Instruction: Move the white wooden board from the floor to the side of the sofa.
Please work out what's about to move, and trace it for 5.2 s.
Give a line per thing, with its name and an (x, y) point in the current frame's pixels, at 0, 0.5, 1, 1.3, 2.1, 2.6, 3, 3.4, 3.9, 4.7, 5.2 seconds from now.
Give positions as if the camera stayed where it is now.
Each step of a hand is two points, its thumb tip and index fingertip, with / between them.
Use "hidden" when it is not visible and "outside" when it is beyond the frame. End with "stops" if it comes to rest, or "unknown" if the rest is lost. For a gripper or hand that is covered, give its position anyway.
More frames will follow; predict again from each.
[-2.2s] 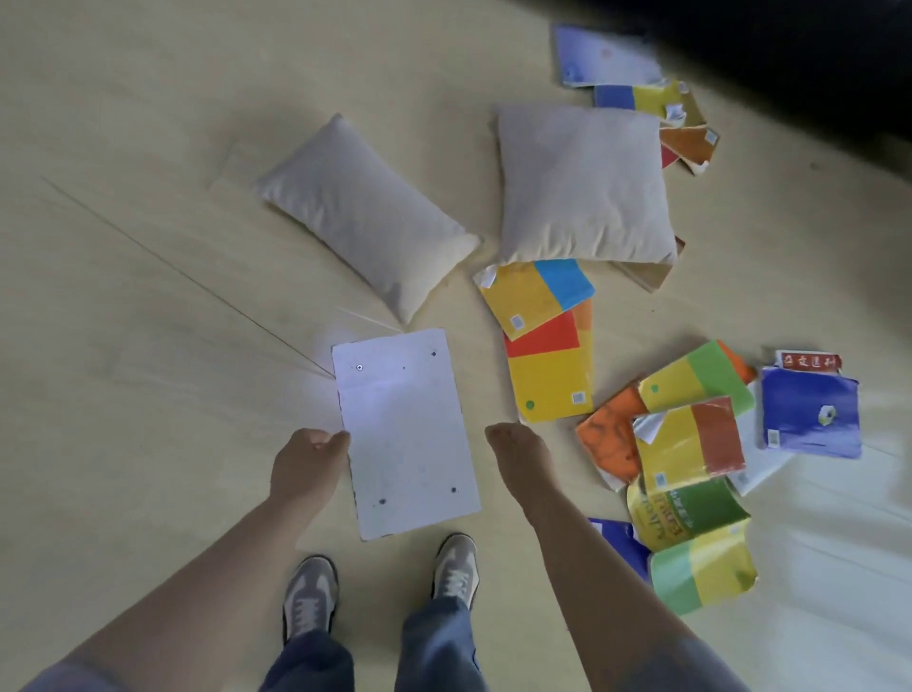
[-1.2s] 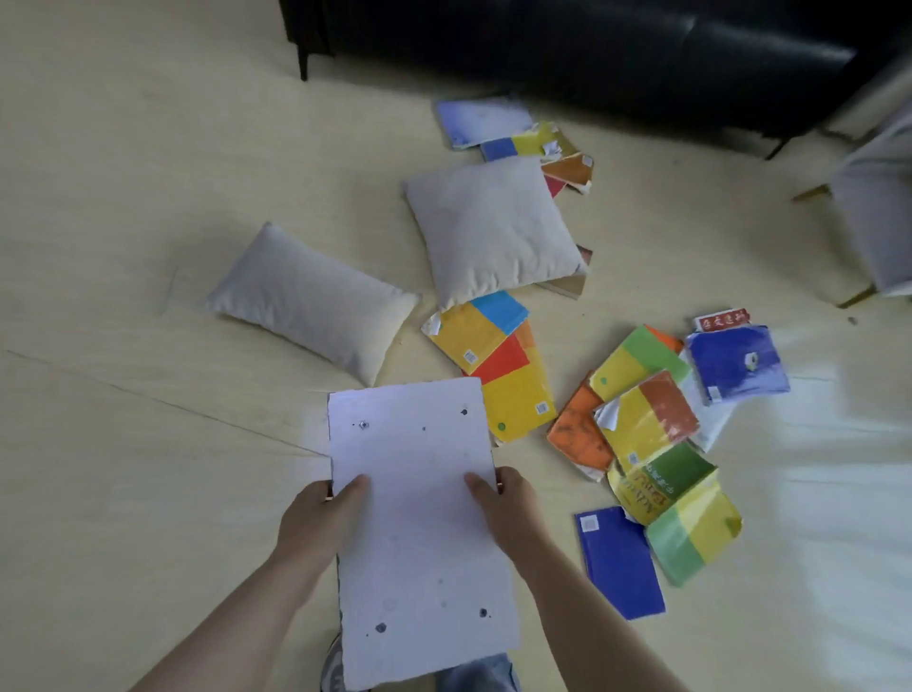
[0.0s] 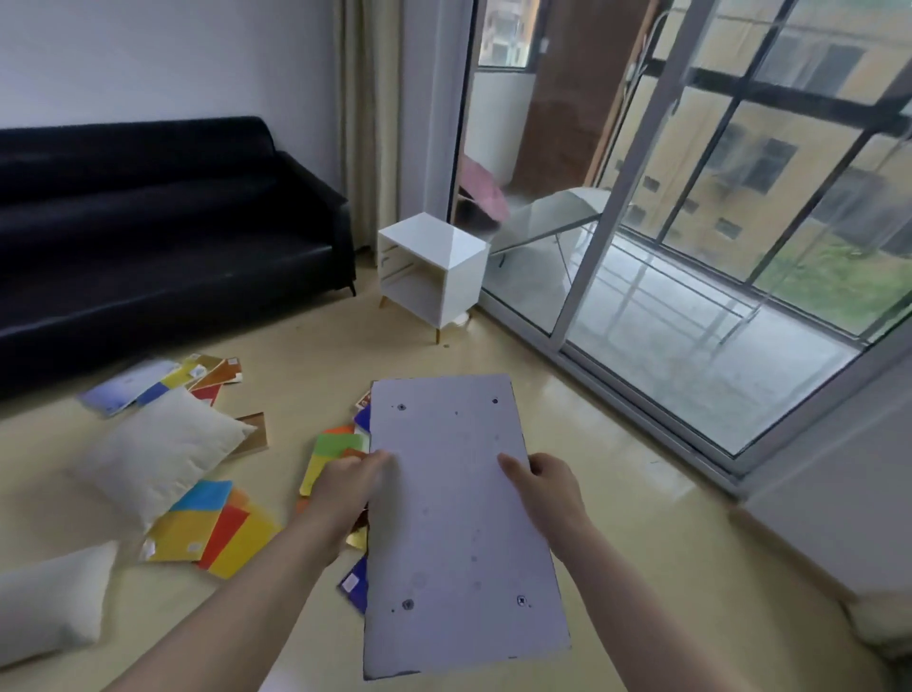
white wooden board (stool top): (456, 514) (582, 426) (607, 331) (622, 291) (536, 250) (500, 232) (475, 230) (434, 239) (377, 242) (355, 294) (354, 320)
left hand: (396, 452)/(393, 476) (533, 374)/(530, 394) (572, 293)/(573, 307) (589, 264)/(592, 276) (517, 224)/(514, 236) (483, 211)/(481, 219) (458, 210)/(457, 220) (411, 220)/(409, 233) (354, 225)/(354, 229) (333, 286)/(334, 283) (335, 311)/(335, 311)
right hand: (505, 455)/(534, 481) (620, 384)/(631, 403) (637, 302)/(642, 316) (644, 264)/(655, 271) (544, 226)/(551, 233) (503, 208)/(508, 215) (473, 205)/(477, 213) (431, 209)/(439, 217) (382, 220)/(387, 223) (360, 274)/(366, 271) (359, 299)/(364, 297)

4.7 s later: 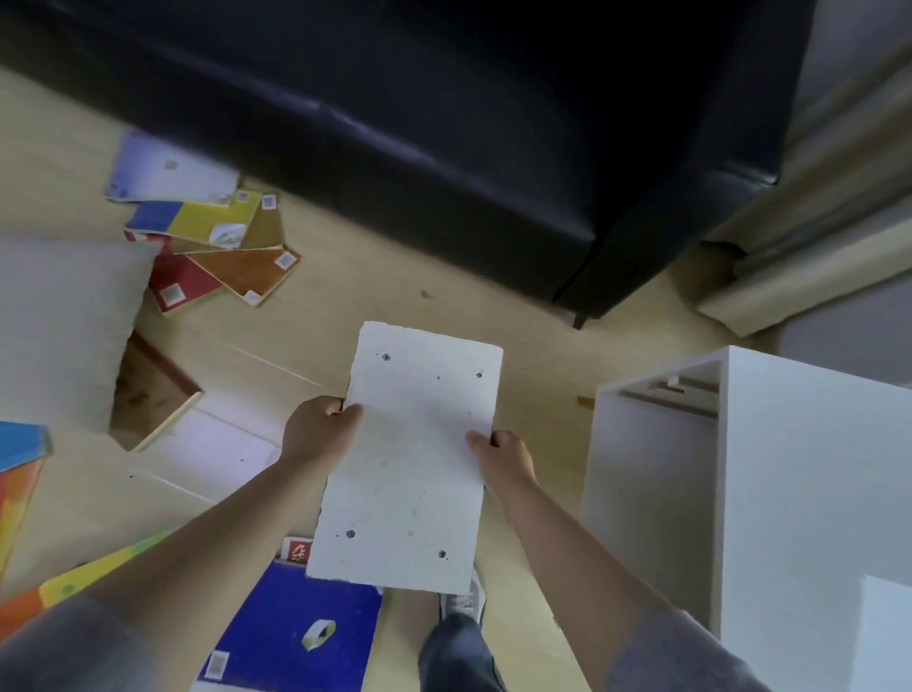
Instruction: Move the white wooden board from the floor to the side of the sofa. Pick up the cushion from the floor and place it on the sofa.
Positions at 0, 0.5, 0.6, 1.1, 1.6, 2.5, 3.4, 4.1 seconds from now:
white wooden board (stool top): (413, 452) (414, 441) (415, 441) (421, 434) stops
left hand: (348, 408)/(333, 422) (372, 407)/(360, 416) (374, 406)/(363, 415) (387, 420)/(377, 408) (233, 509)/(263, 493) unknown
right hand: (473, 433)/(483, 453) (461, 426)/(467, 441) (461, 426)/(469, 440) (461, 446)/(468, 443) (411, 485)/(419, 462) unknown

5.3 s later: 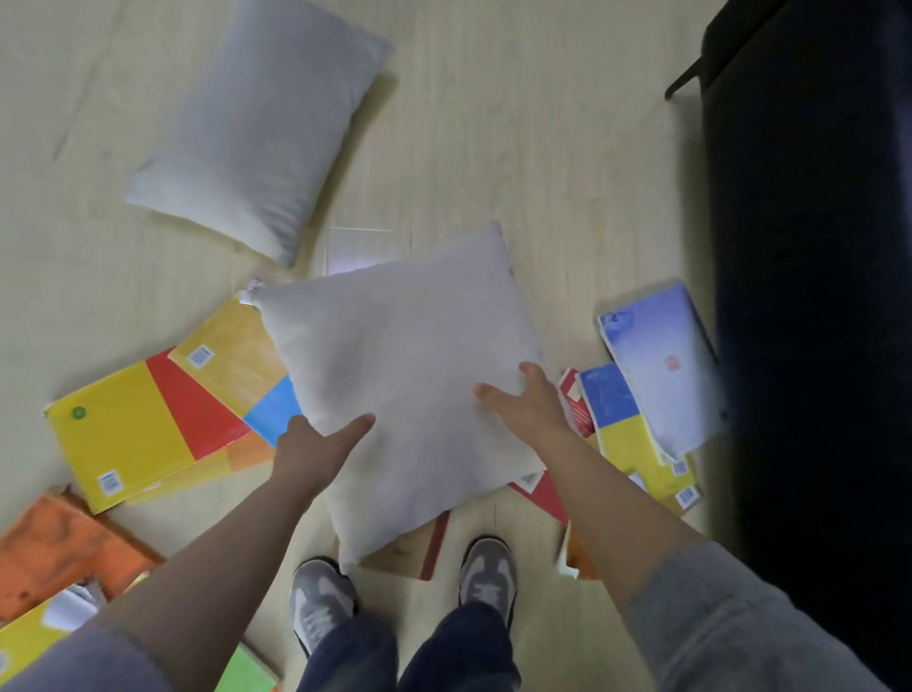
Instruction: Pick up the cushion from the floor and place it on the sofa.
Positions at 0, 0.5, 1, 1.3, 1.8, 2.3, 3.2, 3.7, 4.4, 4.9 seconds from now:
square beige cushion: (406, 388) (410, 389) (429, 436) (453, 457) outside hidden hidden hidden outside outside
left hand: (369, 412)/(312, 421) (383, 381)/(341, 406) (371, 398)/(349, 415) (344, 423)/(315, 438) unknown
right hand: (474, 381)/(520, 362) (451, 367)/(529, 333) (542, 356)/(555, 377) (658, 390)/(716, 440) unknown

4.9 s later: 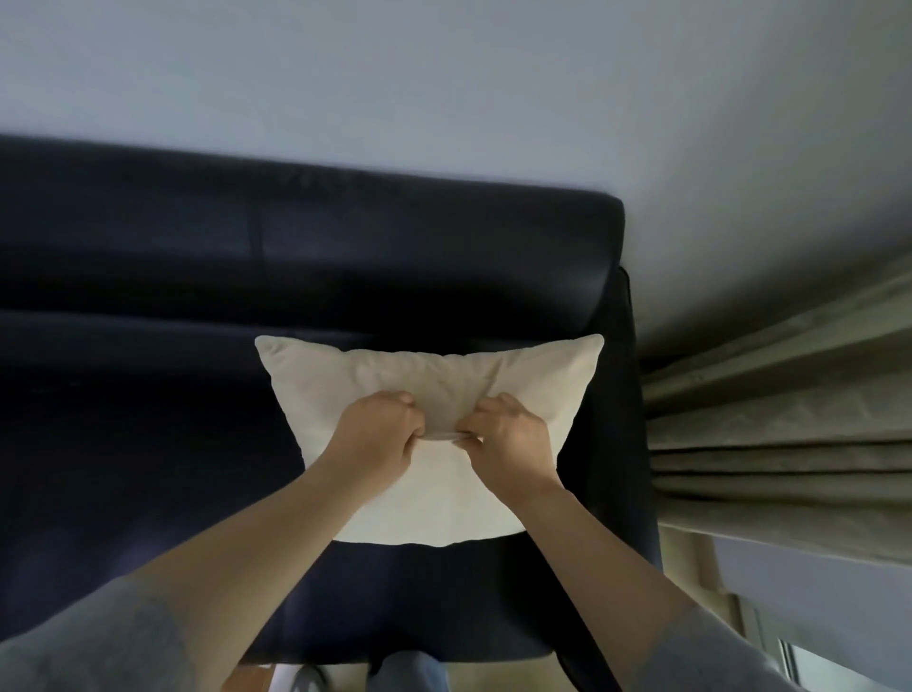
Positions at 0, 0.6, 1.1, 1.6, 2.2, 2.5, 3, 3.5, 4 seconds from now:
square beige cushion: (432, 439) (436, 400) (440, 404) (444, 399) (443, 397) (460, 379) (460, 379) (460, 379) hidden
left hand: (413, 423)/(418, 433) (408, 413)/(413, 413) (408, 351)/(398, 307) (389, 320)/(383, 333) (358, 380)/(355, 360) (199, 511)/(193, 483) outside outside outside
right hand: (459, 450)/(460, 447) (479, 400)/(470, 402) (502, 350)/(511, 307) (521, 328)/(524, 335) (452, 381)/(458, 350) (285, 498)/(288, 457) outside outside outside

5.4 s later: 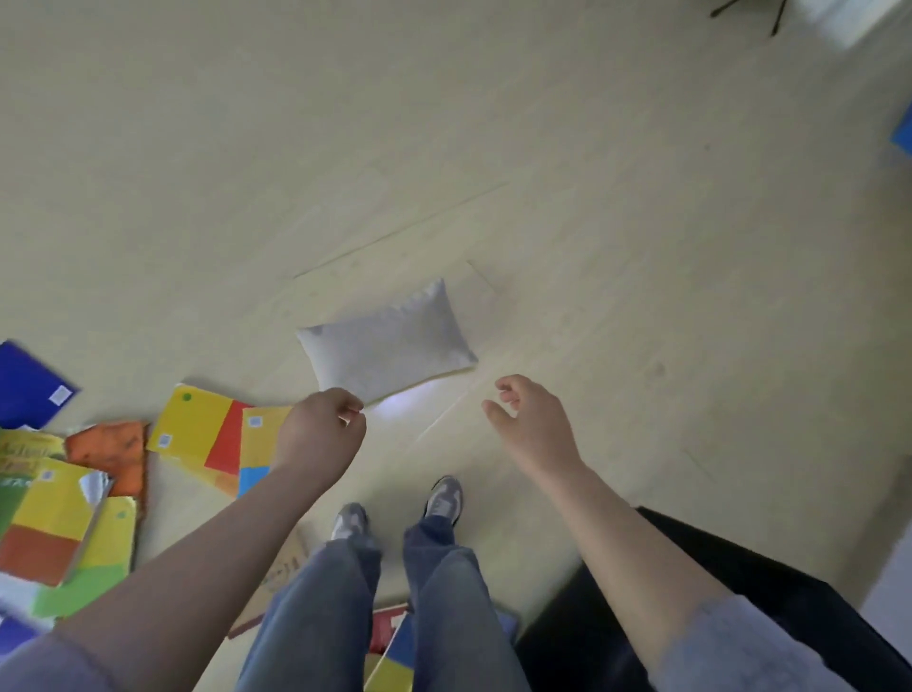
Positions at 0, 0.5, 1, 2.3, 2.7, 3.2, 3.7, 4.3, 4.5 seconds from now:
rectangular beige cushion: (388, 347) (388, 347) (382, 349) (440, 383) (525, 458) (686, 688) outside outside outside
left hand: (351, 411)/(359, 403) (344, 365)/(330, 363) (353, 362)/(320, 369) (403, 343)/(352, 336) (516, 398)/(448, 355) (743, 638)/(675, 518) outside outside outside
right hand: (487, 401)/(497, 384) (442, 350)/(456, 340) (414, 342)/(444, 325) (500, 381)/(544, 388) (600, 505)/(645, 530) outside outside outside outside

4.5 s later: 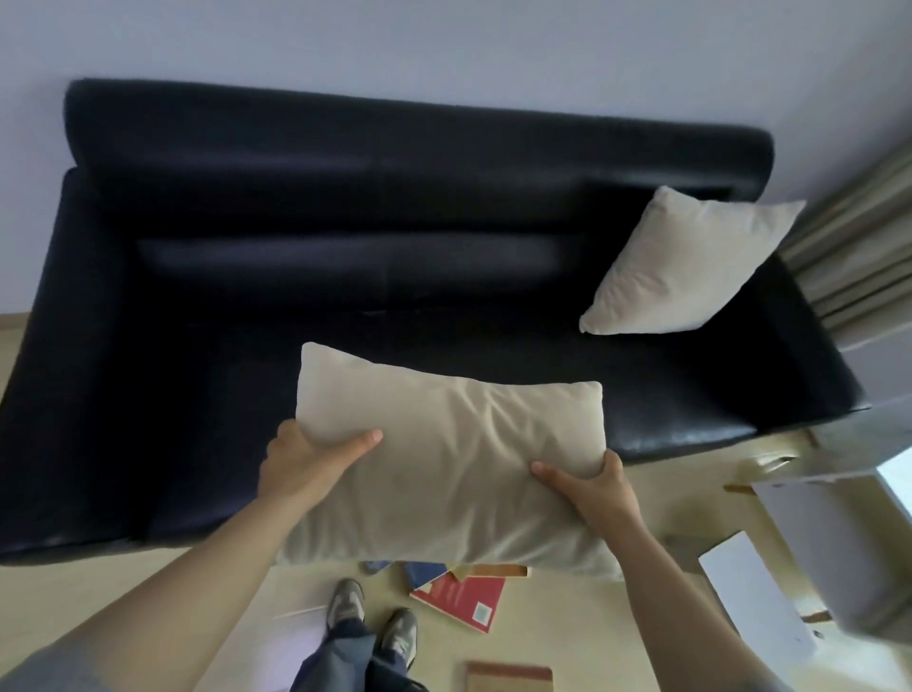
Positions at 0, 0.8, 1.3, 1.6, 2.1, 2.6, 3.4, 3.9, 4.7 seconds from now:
rectangular beige cushion: (450, 465) (531, 368) (594, 319) (575, 319) (553, 265) (536, 275) (519, 285) (508, 285) (508, 285)
left hand: (380, 431)/(307, 430) (477, 331)/(401, 333) (550, 301)/(484, 309) (534, 302)/(478, 310) (503, 301)/(481, 278) (517, 299)/(502, 272) (510, 298)/(494, 278) (529, 319)/(520, 305) (608, 536)/(611, 524)
right hand: (531, 465)/(589, 449) (607, 370)/(652, 366) (655, 312)/(681, 299) (626, 308)/(645, 304) (600, 296)/(623, 264) (583, 278)/(594, 278) (572, 282)/(591, 282) (584, 313)/(587, 314) (665, 575)/(669, 568)

